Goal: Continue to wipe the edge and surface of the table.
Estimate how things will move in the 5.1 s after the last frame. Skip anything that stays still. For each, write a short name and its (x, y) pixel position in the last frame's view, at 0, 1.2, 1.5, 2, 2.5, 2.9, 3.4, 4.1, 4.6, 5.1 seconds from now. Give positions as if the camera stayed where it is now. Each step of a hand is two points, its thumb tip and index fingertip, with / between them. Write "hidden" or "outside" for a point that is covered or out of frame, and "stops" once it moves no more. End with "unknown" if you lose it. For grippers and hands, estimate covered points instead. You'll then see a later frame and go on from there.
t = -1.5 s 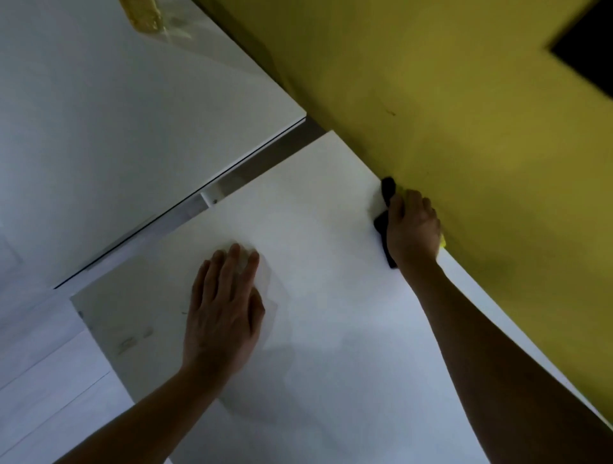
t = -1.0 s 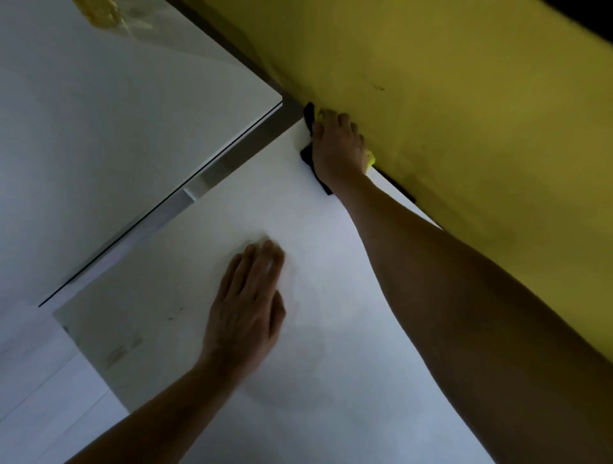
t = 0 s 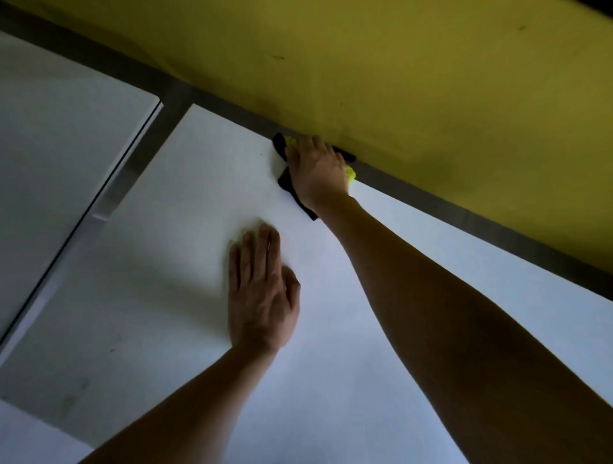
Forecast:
yellow and black cleaning cloth: (306, 174) (445, 240) (527, 281) (453, 243) (612, 318) (471, 251) outside (590, 307) outside outside
left hand: (283, 269)/(266, 231) (332, 291)/(326, 262) (460, 355)/(464, 313) (459, 351)/(465, 308) (460, 352)/(467, 310) (456, 349)/(466, 308) (460, 351)/(465, 311) (459, 352)/(464, 312) (517, 386)/(513, 341) outside
right hand: (295, 148)/(304, 151) (435, 221)/(440, 220) (522, 260)/(524, 261) (446, 224)/(448, 216) (611, 297)/(605, 297) (455, 255)/(459, 218) outside/(611, 292) (583, 281)/(566, 276) outside outside

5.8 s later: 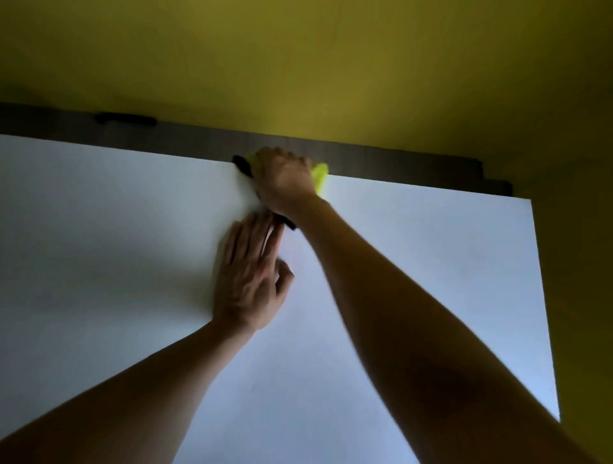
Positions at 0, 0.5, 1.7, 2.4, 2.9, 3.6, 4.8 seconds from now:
yellow and black cleaning cloth: (280, 182) (424, 201) (503, 208) (510, 209) (548, 350) (570, 422) (536, 390)
left hand: (275, 262)/(273, 218) (277, 261)/(274, 219) (427, 290)/(429, 256) (446, 304)/(453, 264) (452, 310)/(448, 271) (609, 440)/(536, 431) (500, 334)/(448, 347)
right hand: (246, 157)/(262, 169) (410, 176)/(408, 185) (491, 190)/(485, 188) (523, 200)/(511, 189) (547, 369)/(554, 339) outside/(589, 425) (600, 350)/outside

